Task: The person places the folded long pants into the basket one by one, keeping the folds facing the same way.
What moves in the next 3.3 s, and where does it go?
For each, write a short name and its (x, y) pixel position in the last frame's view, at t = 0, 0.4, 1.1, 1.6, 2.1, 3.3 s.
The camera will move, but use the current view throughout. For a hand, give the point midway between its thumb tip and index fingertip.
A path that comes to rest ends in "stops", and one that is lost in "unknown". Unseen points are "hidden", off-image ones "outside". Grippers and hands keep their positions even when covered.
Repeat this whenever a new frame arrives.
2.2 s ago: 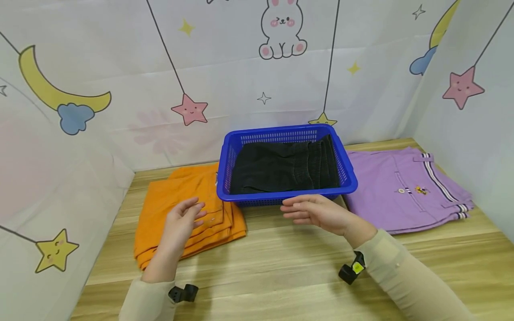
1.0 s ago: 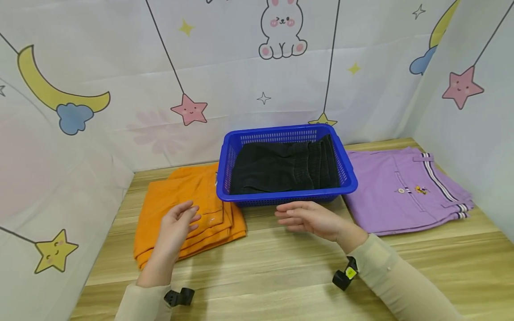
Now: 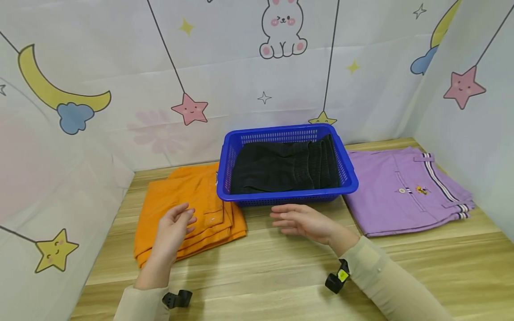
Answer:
left hand: (186, 204) (185, 205) (181, 207) (175, 208) (171, 209) (152, 216)
right hand: (272, 211) (270, 213) (267, 214) (264, 215) (262, 216) (253, 218)

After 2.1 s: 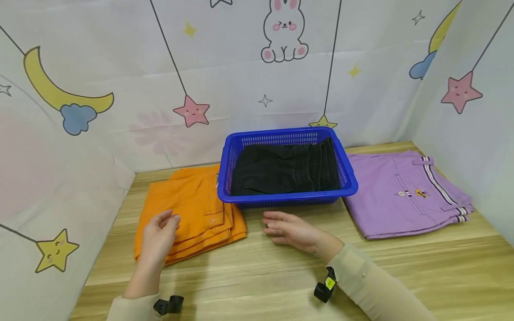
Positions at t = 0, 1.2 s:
left hand: (172, 210) (153, 217)

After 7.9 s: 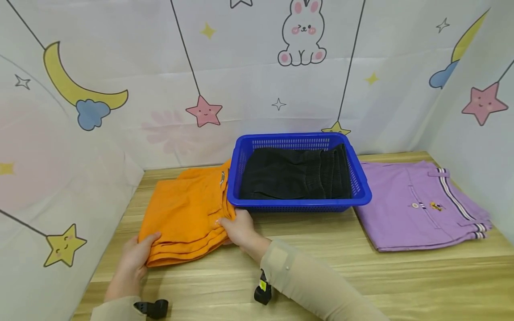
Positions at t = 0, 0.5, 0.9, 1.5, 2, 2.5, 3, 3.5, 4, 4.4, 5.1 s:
folded orange pants: (187, 212) (184, 212) (182, 212) (180, 213) (176, 213) (172, 212) (170, 210) (171, 207) (171, 206) stops
left hand: (156, 230) (153, 230) (152, 231) (150, 234) (147, 235) (140, 233) (140, 232) (137, 228) (135, 227) (137, 226) (138, 223)
right hand: (216, 214) (212, 217) (210, 217) (208, 219) (206, 218) (204, 218) (202, 216) (203, 214) (205, 214) stops

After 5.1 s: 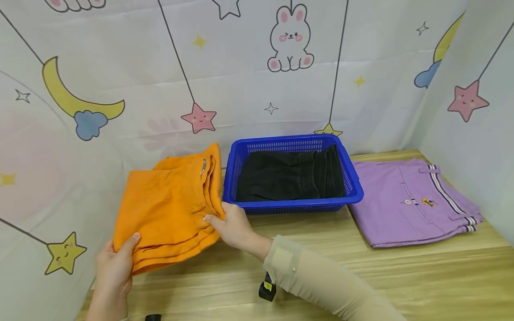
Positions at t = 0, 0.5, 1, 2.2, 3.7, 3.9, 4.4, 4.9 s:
folded orange pants: (169, 207) (171, 204) (174, 203) (180, 197) (188, 194) (190, 194) (191, 193) (196, 191)
left hand: (136, 228) (138, 226) (139, 225) (144, 218) (153, 213) (154, 213) (158, 212) (162, 209)
right hand: (204, 215) (206, 214) (208, 213) (214, 208) (223, 206) (224, 205) (226, 204) (230, 203)

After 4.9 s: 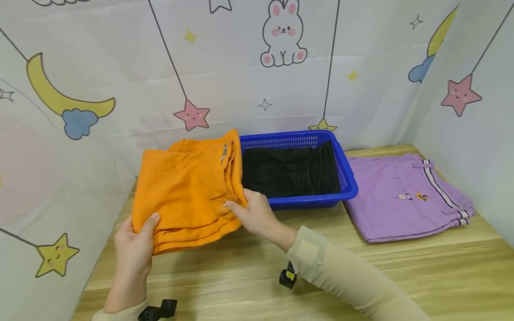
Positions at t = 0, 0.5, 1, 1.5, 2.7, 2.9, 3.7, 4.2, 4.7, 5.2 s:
folded orange pants: (189, 190) (192, 189) (195, 188) (198, 186) (206, 182) (207, 182) (210, 180) (212, 179) (216, 180) (219, 179)
left hand: (155, 208) (158, 208) (161, 207) (164, 204) (171, 201) (173, 201) (175, 199) (177, 198) (181, 197) (184, 197)
right hand: (224, 201) (227, 201) (230, 200) (232, 199) (239, 195) (240, 195) (243, 194) (245, 193) (248, 193) (251, 193)

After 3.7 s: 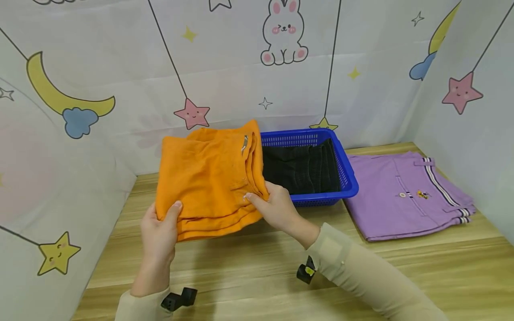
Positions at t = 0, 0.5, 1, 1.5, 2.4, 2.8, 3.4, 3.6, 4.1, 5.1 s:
folded orange pants: (210, 179) (213, 178) (216, 178) (220, 178) (226, 176) (228, 176) (233, 175) (234, 175) (238, 174) (246, 173)
left hand: (176, 198) (178, 197) (182, 196) (185, 195) (191, 193) (193, 193) (197, 191) (199, 190) (204, 189) (212, 189)
right hand: (244, 193) (246, 192) (249, 191) (252, 191) (257, 190) (259, 190) (263, 189) (264, 189) (268, 189) (275, 188)

